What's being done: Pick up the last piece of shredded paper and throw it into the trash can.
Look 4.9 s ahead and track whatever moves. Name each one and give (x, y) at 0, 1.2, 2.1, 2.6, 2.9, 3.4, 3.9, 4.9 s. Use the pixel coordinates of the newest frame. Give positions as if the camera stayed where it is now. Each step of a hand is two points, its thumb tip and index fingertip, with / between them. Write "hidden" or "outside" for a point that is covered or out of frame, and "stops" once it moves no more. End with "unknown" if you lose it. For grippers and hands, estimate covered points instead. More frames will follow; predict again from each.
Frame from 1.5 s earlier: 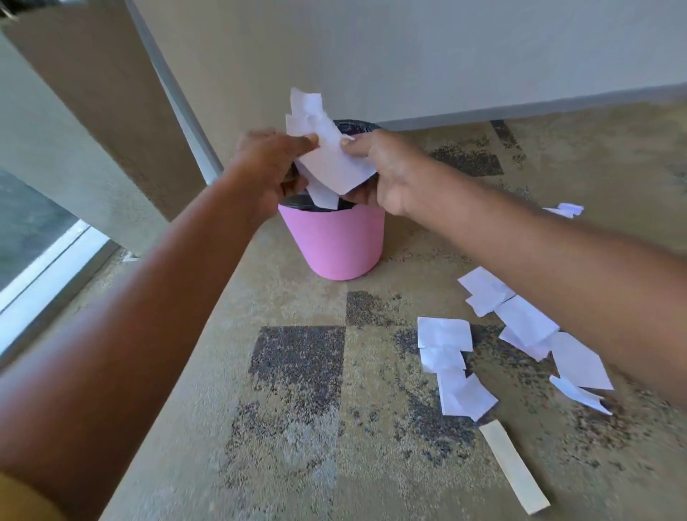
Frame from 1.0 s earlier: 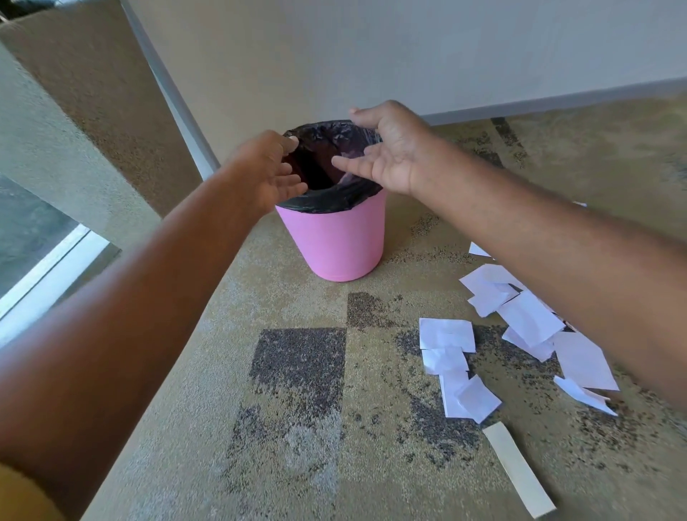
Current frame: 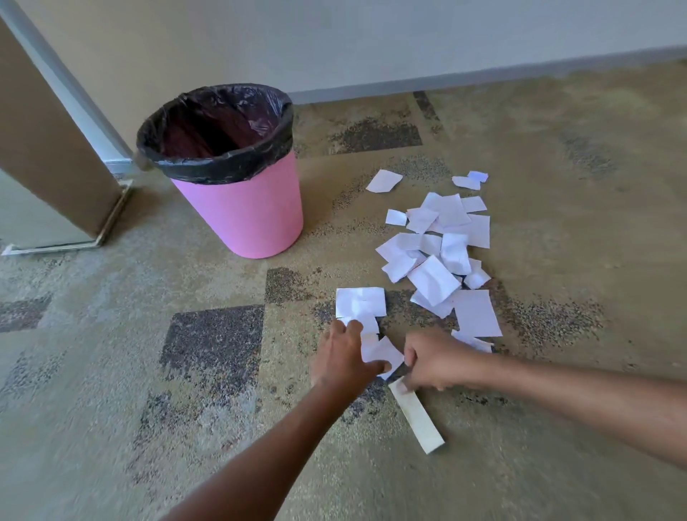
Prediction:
bunch of white paper scraps: (365, 322) (348, 321) (368, 318) (350, 279) (311, 190) (212, 109) hidden hidden
cream paper strip: (416, 415) (387, 336) (405, 342) (385, 290) (340, 217) (229, 115) hidden hidden
left hand: (388, 365)/(359, 330) (338, 328)/(337, 308) (352, 310)/(353, 297) (338, 278)/(334, 273) (303, 201)/(294, 192) (176, 82)/(202, 103) (187, 99)/(206, 124) (476, 345)/(469, 318)
right hand: (400, 391)/(415, 372) (366, 331)/(371, 309) (382, 335)/(399, 325) (363, 268)/(373, 270) (319, 191)/(326, 194) (225, 81)/(226, 100) (240, 116)/(249, 124) (486, 280)/(484, 279)

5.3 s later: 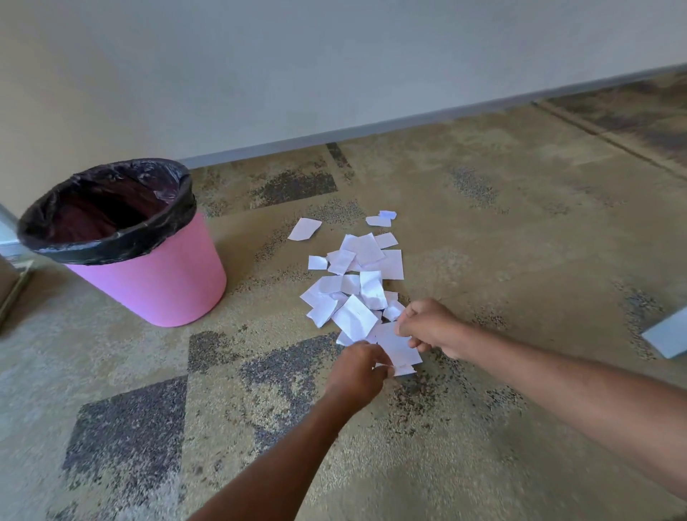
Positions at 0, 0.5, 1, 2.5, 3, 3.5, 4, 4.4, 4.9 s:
bunch of white paper scraps: (380, 336) (378, 338) (383, 338) (217, 190) (125, 204) hidden hidden hidden hidden
left hand: (390, 369)/(390, 366) (361, 323)/(364, 319) (364, 329)/(369, 325) (194, 173)/(197, 178) (92, 198)/(98, 206) (152, 159)/(154, 163) (312, 274)/(309, 272) (336, 322)/(327, 295) (320, 287)/(321, 282)
right hand: (401, 331)/(405, 328) (391, 355)/(410, 329) (397, 342)/(406, 331) (229, 178)/(238, 174) (139, 181)/(149, 178) (195, 178)/(196, 180) (352, 261)/(349, 261) (366, 313)/(378, 310) (362, 326)/(372, 317)

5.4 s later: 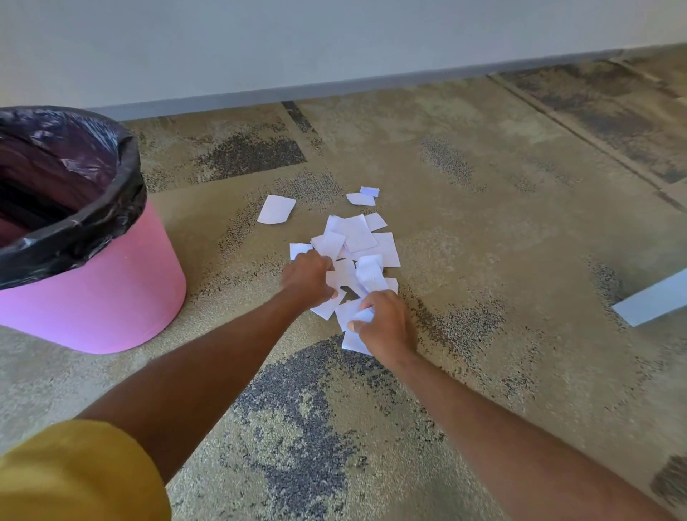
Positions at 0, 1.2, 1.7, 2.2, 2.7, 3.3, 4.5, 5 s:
bunch of white paper scraps: (350, 293) (322, 218) (77, 128) hidden hidden hidden hidden hidden
bunch of white paper scraps: hidden (341, 308) (341, 308) (341, 308) (341, 308) (341, 308) (370, 302) (359, 295)
left hand: (336, 294)/(329, 269) (302, 210)/(310, 212) (39, 111)/(67, 116) outside (204, 169)/(222, 162) (319, 301)/(319, 278) (355, 280)/(343, 283) (356, 292)/(345, 298)
right hand: (351, 322)/(362, 309) (331, 210)/(333, 219) (47, 82)/(74, 111) outside/(3, 136) (226, 171)/(220, 179) (363, 303)/(361, 298) (395, 307)/(400, 302) (368, 281)/(377, 280)

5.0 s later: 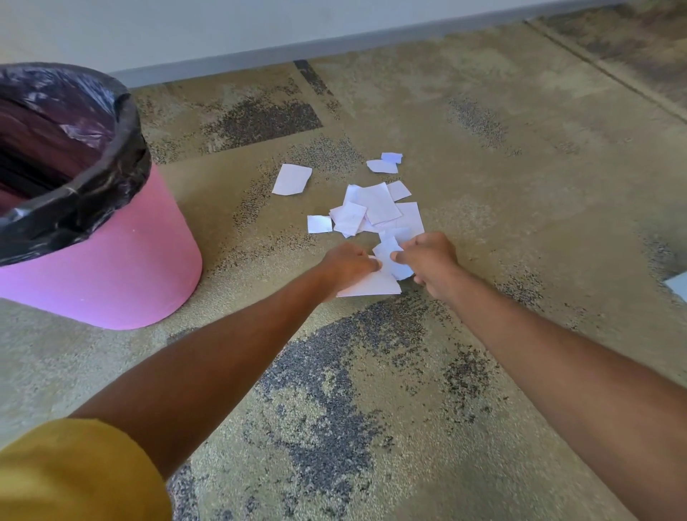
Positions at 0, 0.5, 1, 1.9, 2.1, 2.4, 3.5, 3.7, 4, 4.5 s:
bunch of white paper scraps: (382, 270) (334, 201) (77, 58) hidden hidden hidden hidden hidden hidden hidden
bunch of white paper scraps: (340, 220) (340, 220) (340, 220) (340, 220) (340, 220) (340, 220) (357, 225) (364, 221) (373, 220) (372, 217)
left hand: (379, 267)/(368, 273) (302, 187)/(317, 206) (0, 54)/outside outside/(26, 58) (147, 33)/(171, 44) (319, 133)/(329, 145) (317, 212)/(317, 209) (345, 206)/(346, 201) (363, 236)/(346, 208) (348, 221)/(340, 212)
right hand: (392, 255)/(402, 254) (350, 187)/(350, 184) (61, 22)/(67, 25) (68, 88)/(69, 90) (204, 100)/(197, 98) (366, 156)/(357, 149) (391, 270)/(391, 248) (392, 265)/(389, 248) (399, 250)/(397, 248) (393, 241)/(395, 227)

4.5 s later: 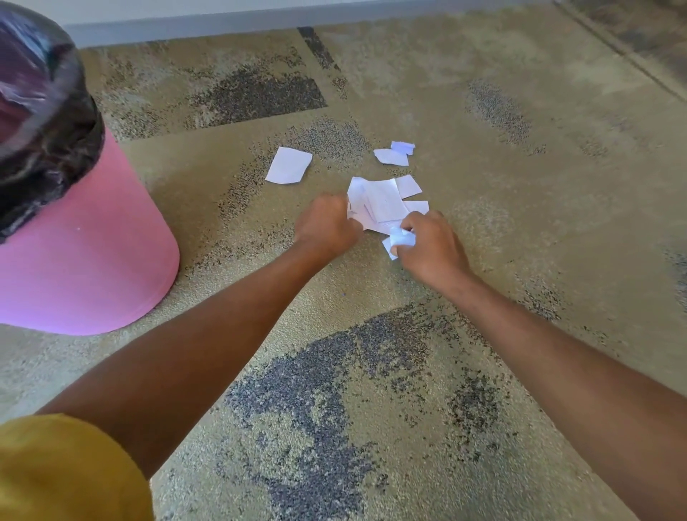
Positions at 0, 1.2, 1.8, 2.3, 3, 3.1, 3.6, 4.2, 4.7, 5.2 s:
bunch of white paper scraps: (378, 217) outside outside outside stops
small white paper scrap: hidden hidden (66, 203) (165, 344) (165, 344) (175, 337) (172, 295) outside hidden hidden
left hand: (350, 219)/(341, 208) outside outside outside (203, 345)/(198, 303) (203, 335)/(196, 305) (195, 261)/(202, 261) (170, 232)/(189, 248) (222, 224)/(234, 243) (353, 216)/(343, 208)
right hand: (400, 246)/(403, 230) outside outside outside (237, 239)/(235, 270) (235, 257)/(232, 285) (204, 264)/(214, 258) outside (223, 100)/(210, 83) (435, 199)/(426, 190)

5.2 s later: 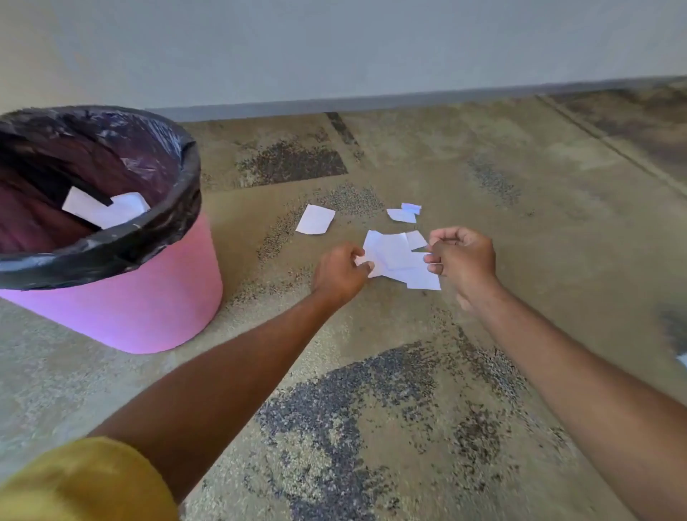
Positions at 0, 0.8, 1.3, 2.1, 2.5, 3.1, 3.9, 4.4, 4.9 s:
bunch of white paper scraps: (392, 255) (388, 260) (388, 242) (245, 121) (109, 209) (109, 209) (109, 209) hidden hidden
white paper scrap: (423, 276) (423, 276) (423, 276) (423, 276) (423, 276) (423, 276) (423, 276) (423, 276) (403, 268)
left hand: (371, 263)/(362, 256) (369, 268)/(363, 266) (362, 243)/(362, 241) (146, 36)/(210, 105) outside/(31, 120) (164, 37)/(225, 96) (380, 246)/(371, 252) (390, 265)/(354, 247) (380, 257)/(365, 253)
right hand: (439, 251)/(431, 244) (381, 266)/(405, 243) (389, 247)/(398, 235) (227, 88)/(231, 102) (95, 89)/(139, 112) (243, 111)/(236, 117) (432, 249)/(429, 240) (409, 288)/(430, 268) (405, 282)/(413, 268)

